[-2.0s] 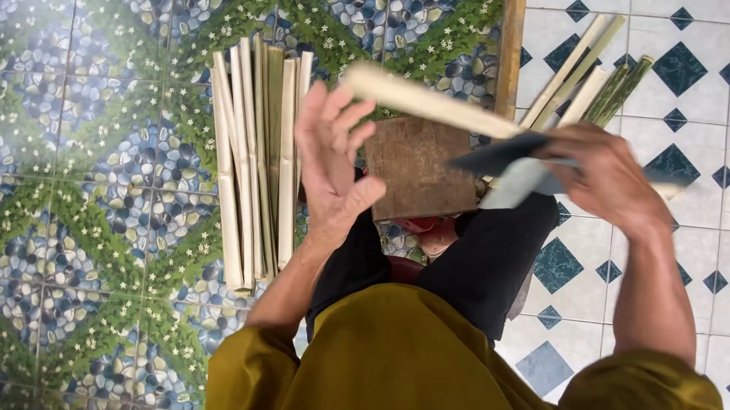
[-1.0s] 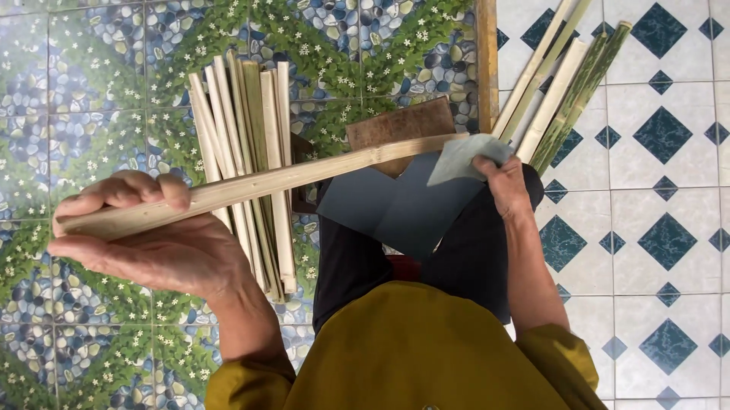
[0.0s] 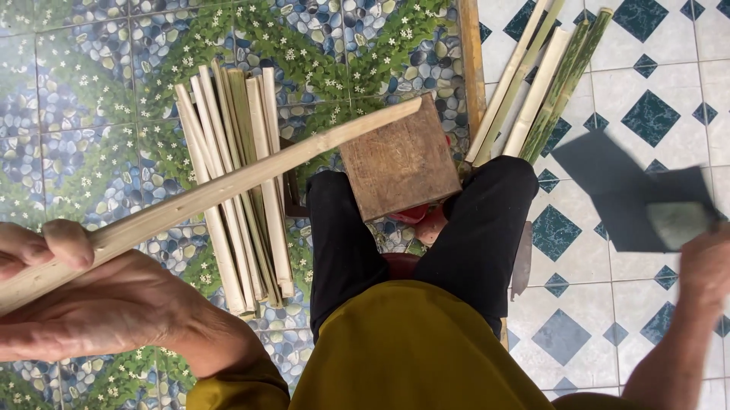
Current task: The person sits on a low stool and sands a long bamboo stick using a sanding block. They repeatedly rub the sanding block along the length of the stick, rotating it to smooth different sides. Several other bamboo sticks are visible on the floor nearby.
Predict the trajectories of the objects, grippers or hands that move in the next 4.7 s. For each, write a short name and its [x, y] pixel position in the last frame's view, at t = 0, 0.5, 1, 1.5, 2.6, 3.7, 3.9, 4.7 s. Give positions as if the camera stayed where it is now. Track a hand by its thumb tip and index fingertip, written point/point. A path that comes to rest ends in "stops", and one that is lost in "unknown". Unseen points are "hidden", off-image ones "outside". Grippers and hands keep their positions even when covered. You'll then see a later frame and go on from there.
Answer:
long split bamboo strip: [217, 191] [213, 197] [199, 212] [181, 234] [204, 251] [221, 250] [215, 245] [206, 237]
large notched sandpaper sheet: [625, 196] [538, 229] stops
small gray sandpaper piece: [680, 223] [625, 207] [563, 188] [305, 178] [336, 162] [329, 168] [384, 136] [392, 142]
left hand: outside/[15, 289] outside/[17, 287] outside/[2, 309] outside [88, 383]/[79, 293] [74, 409]/[128, 312] [66, 381]/[109, 311] [65, 349]/[99, 301]
right hand: [710, 236]/[711, 227] [503, 267]/[507, 255] [575, 196]/[573, 199] [327, 205]/[313, 193] [323, 158]/[327, 142] [353, 190]/[311, 159] [390, 148]/[363, 125] [399, 164]/[395, 126]

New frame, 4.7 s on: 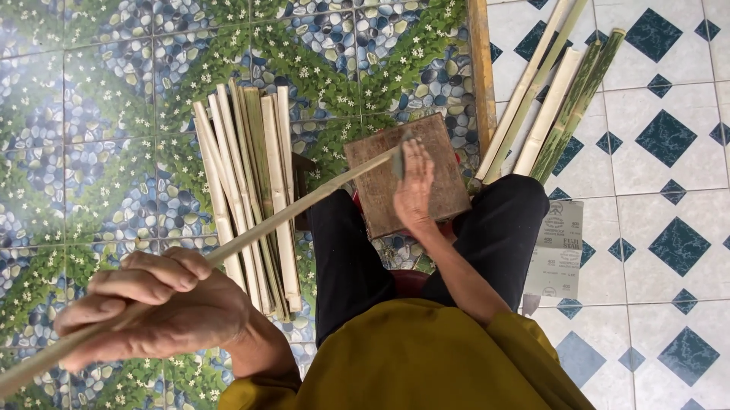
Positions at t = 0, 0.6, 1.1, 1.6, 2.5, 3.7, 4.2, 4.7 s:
long split bamboo strip: [222, 253] [216, 246] [215, 238] [223, 219] [216, 238] [227, 251] [227, 248] [231, 252]
small gray sandpaper piece: [404, 158] [387, 169] [402, 164] [409, 167] [336, 202] [352, 195] [375, 179] [396, 173]
left hand: [84, 362]/[118, 314] [34, 359]/[58, 287] [35, 343]/[60, 277] [28, 308]/[50, 261] [28, 345]/[67, 284] [44, 378]/[96, 317] [45, 369]/[94, 305] [37, 369]/[101, 321]
right hand: [410, 179]/[408, 143] [384, 179]/[391, 155] [405, 179]/[402, 148] [416, 182]/[408, 153] [349, 211]/[337, 191] [371, 201]/[364, 171] [368, 187]/[376, 160] [393, 173]/[392, 152]

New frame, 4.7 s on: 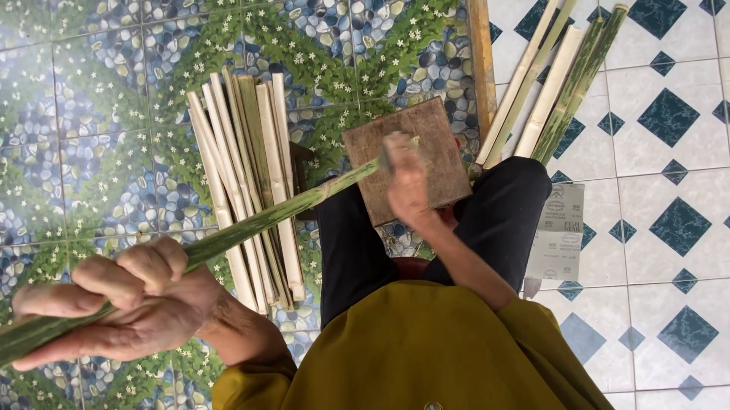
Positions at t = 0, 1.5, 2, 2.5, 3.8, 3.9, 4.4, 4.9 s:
long split bamboo strip: [222, 240] [217, 236] [219, 227] [207, 220] [257, 227] [257, 227] [268, 223] [268, 223]
small gray sandpaper piece: [391, 156] [320, 197] [333, 201] [478, 156] [434, 188] stops
left hand: [28, 363]/[92, 313] [40, 348]/[85, 297] [41, 330]/[73, 277] [1, 361]/[17, 305] [41, 310]/[49, 322] [47, 323]/[49, 329] [49, 322]/[59, 327] [56, 319]/[66, 327]
right hand: [388, 156]/[386, 135] [338, 210]/[310, 187] [340, 214]/[317, 193] [479, 183]/[478, 158] [439, 157]/[424, 146] [437, 157]/[423, 147] [431, 154]/[424, 153] [438, 152]/[426, 150]

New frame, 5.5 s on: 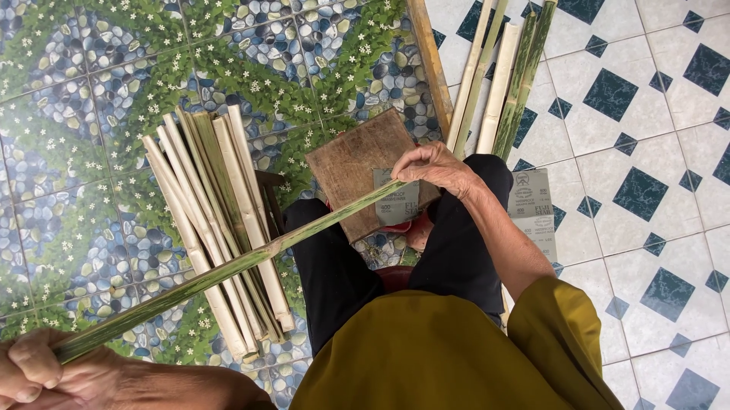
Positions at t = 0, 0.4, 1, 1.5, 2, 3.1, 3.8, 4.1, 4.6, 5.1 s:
long split bamboo strip: [234, 268] [234, 264] [234, 260] [204, 252] [213, 258] [208, 294] [204, 297] [207, 290] stops
small gray sandpaper piece: [396, 198] [396, 198] [396, 198] [396, 198] [396, 195] [347, 202] [350, 218] [352, 224] [361, 208] [314, 228]
left hand: [27, 399]/[25, 405] [23, 404]/[28, 403] outside/[33, 391] outside/[17, 407] outside/[22, 404] outside/[22, 375] outside/[23, 370] outside/[31, 373] outside/[33, 377] outside/[33, 372]
right hand: [396, 176]/[391, 174] [396, 167]/[392, 170] [390, 116]/[384, 122] [418, 130]/[408, 106] [405, 203]/[370, 190] [370, 207]/[347, 195] [362, 210]/[369, 207] [356, 234]/[361, 237] [372, 215]/[362, 199] [313, 257]/[301, 217]

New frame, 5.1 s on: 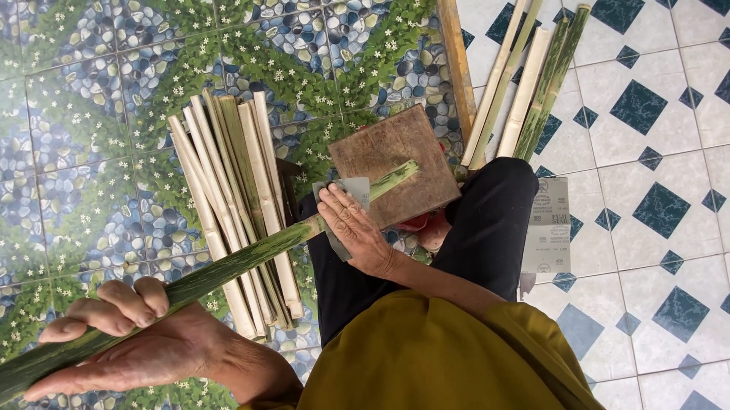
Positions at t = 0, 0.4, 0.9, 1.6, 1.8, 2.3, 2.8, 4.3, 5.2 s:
long split bamboo strip: [232, 266] [227, 259] [225, 254] [231, 258] [231, 263] [233, 267] [234, 265] [219, 281] [223, 285]
small gray sandpaper piece: [343, 213] [373, 190] [393, 180] [399, 186] [320, 237] [369, 201] [401, 190] [371, 203] [356, 211]
left hand: [65, 391]/[71, 328] [49, 378]/[87, 325] [38, 375]/[80, 324] [42, 381]/[84, 335] [49, 392]/[89, 344] [58, 400]/[94, 346] [58, 389]/[94, 336] outside/[101, 361] outside/[103, 376]
right hand: [332, 244]/[324, 204] [366, 197]/[367, 167] [382, 194]/[376, 171] [398, 195]/[389, 171] [337, 254]/[312, 226] [364, 206]/[366, 184] [402, 215]/[390, 181] [384, 216]/[366, 194] [358, 223]/[353, 199]

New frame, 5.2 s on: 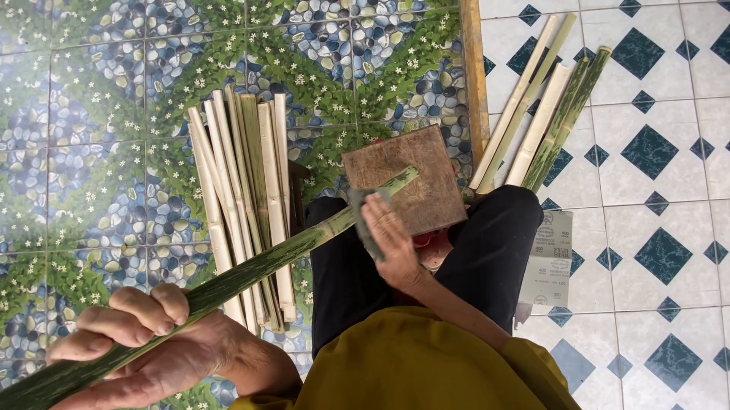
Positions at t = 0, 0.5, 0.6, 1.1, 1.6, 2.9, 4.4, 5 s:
small gray sandpaper piece: [370, 221] [340, 232] [374, 210] [354, 219] [338, 230] [362, 216] stops
left hand: [70, 403]/[112, 355] [77, 400]/[113, 352] [77, 401]/[111, 350] [78, 397]/[109, 354] [73, 396]/[109, 352] [87, 393]/[117, 361] [94, 396]/[120, 362] [94, 395]/[121, 360]
right hand: [368, 233]/[367, 208] [340, 257]/[339, 225] [365, 219]/[369, 198] [345, 237]/[352, 210] [345, 243]/[335, 219] [362, 231]/[359, 207] [369, 228]/[358, 205] [363, 230]/[362, 206]

